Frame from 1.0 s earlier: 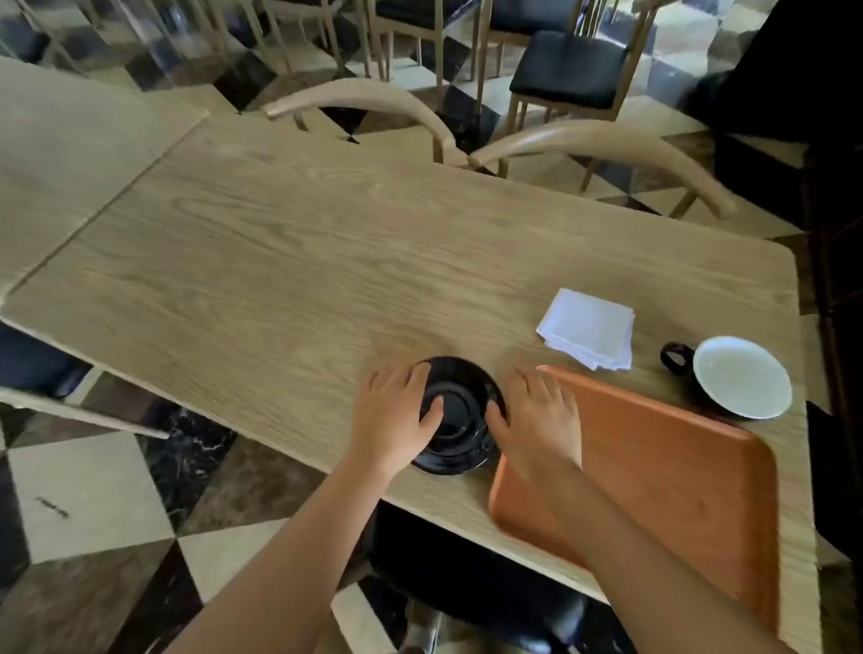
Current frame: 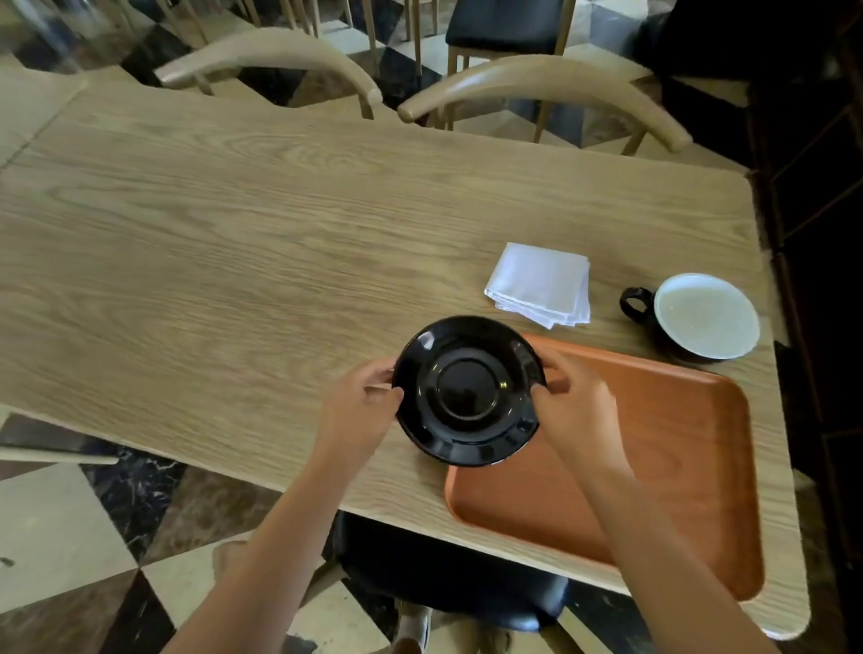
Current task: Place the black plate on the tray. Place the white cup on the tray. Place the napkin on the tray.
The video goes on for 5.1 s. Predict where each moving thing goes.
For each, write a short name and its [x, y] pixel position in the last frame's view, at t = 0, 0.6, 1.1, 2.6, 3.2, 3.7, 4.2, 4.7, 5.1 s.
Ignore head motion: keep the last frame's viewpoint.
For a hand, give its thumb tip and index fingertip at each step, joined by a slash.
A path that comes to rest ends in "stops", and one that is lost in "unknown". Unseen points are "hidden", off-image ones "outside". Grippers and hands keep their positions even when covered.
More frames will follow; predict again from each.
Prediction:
black saucer plate: [468, 390] [529, 396] stops
black cup with white interior: [704, 318] [704, 318] [704, 318] [726, 329] [708, 405] [710, 390] [728, 392] stops
left hand: [396, 391]/[413, 363] [452, 388]/[487, 356] [454, 384]/[476, 350] [691, 362]/[687, 341] [689, 437]/[673, 421] [694, 432]/[679, 413] [688, 416]/[677, 378] [519, 283]/[533, 247] [514, 280]/[505, 265]
right hand: [539, 385]/[516, 343] [590, 421]/[579, 370] [591, 414]/[577, 367] [742, 387]/[756, 366] [732, 458]/[739, 439] [737, 452]/[744, 422] [754, 396]/[755, 379] [550, 287]/[565, 239] [557, 298]/[566, 268]

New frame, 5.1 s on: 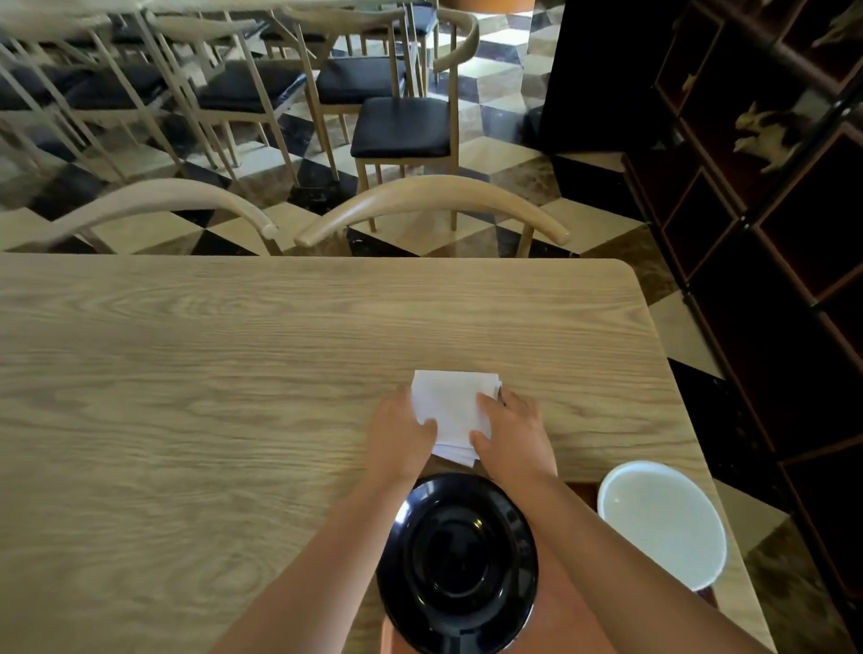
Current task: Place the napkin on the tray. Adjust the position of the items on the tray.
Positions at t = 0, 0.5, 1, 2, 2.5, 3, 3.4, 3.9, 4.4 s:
black saucer plate: [457, 561] [457, 561] [457, 561] [457, 561] [457, 561] [457, 561] [460, 577] [468, 638] outside
folded white napkin: [454, 411] [448, 412] [481, 493] outside outside stops
left hand: [427, 415]/[417, 397] [409, 410]/[422, 398] [415, 485]/[405, 469] outside outside outside/[527, 649] outside/[431, 634] outside outside
right hand: [475, 427]/[480, 388] [486, 425]/[493, 393] [537, 494]/[544, 466] outside outside outside/[589, 653] outside/[518, 627] outside outside

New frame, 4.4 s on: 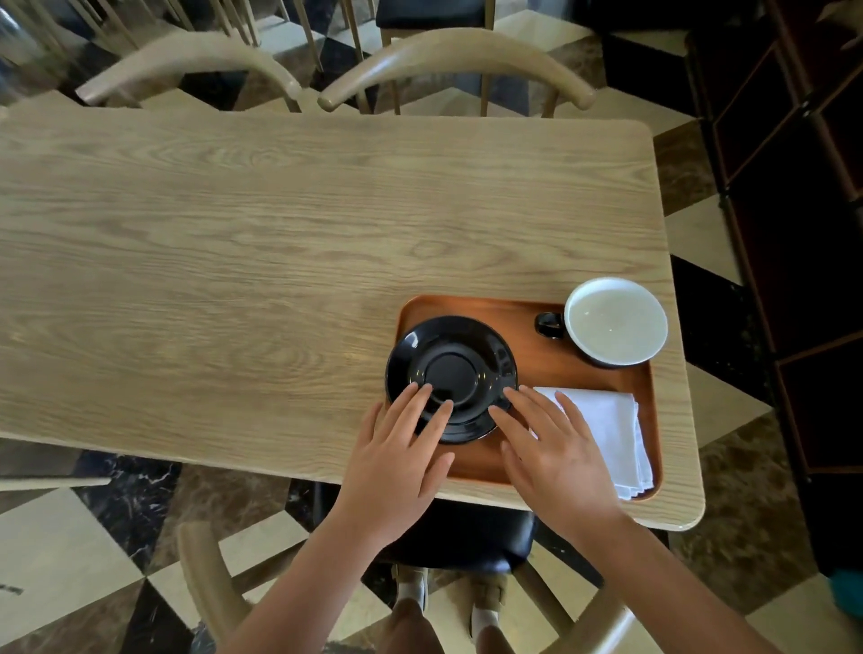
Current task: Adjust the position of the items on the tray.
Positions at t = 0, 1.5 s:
black cup with white interior: [615, 324] [586, 336]
left hand: [446, 447]/[444, 404] [548, 384]/[542, 332]
right hand: [513, 434]/[500, 408] [621, 377]/[649, 322]

